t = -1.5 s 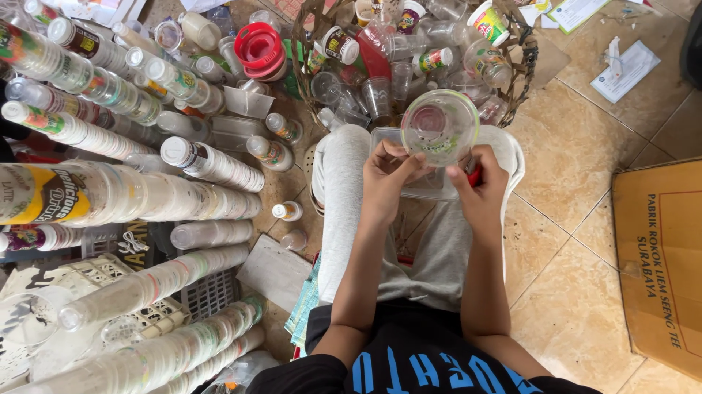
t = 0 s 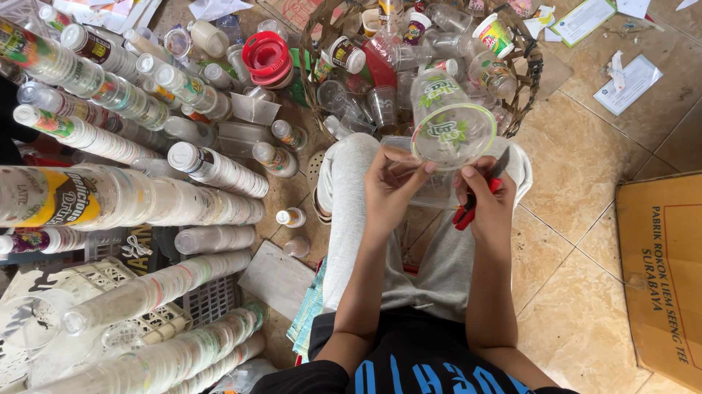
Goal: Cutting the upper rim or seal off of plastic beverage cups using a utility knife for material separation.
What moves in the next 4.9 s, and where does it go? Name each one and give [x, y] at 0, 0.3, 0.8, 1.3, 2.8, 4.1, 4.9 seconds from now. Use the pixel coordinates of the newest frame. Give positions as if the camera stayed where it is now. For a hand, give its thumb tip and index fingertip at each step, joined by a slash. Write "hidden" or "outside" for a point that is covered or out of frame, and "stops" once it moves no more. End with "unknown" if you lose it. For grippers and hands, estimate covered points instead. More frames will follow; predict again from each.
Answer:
clear plastic cup with green print: [450, 125] [442, 122] [435, 122] [442, 137] [438, 142] [441, 143] [451, 144]
red utility knife: [480, 194] [500, 188] [473, 183] [484, 185] [472, 186] [471, 186] [490, 184]
left hand: [430, 166]/[414, 165] [427, 159]/[411, 160] [422, 159]/[404, 160] [430, 171]/[411, 174] [434, 178]/[424, 163] [436, 173]/[425, 160] [445, 171]/[433, 151]
right hand: [468, 168]/[474, 167] [485, 157]/[487, 161] [460, 170]/[454, 186] [466, 170]/[476, 189] [451, 177]/[463, 194] [453, 184]/[455, 189] [475, 173]/[484, 187]

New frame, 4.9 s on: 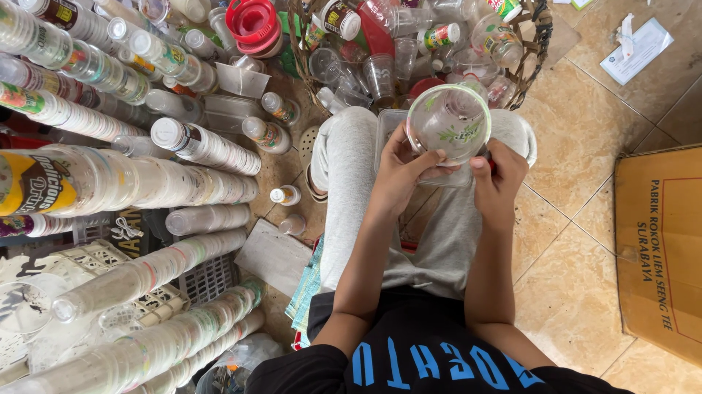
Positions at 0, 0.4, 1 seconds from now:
red utility knife: [490, 165] [495, 165] [508, 160]
left hand: [443, 152]/[431, 131] [444, 156]/[436, 134] [428, 142]/[415, 143]
right hand: [475, 154]/[483, 168] [482, 158]/[487, 169] [484, 140]/[497, 134]

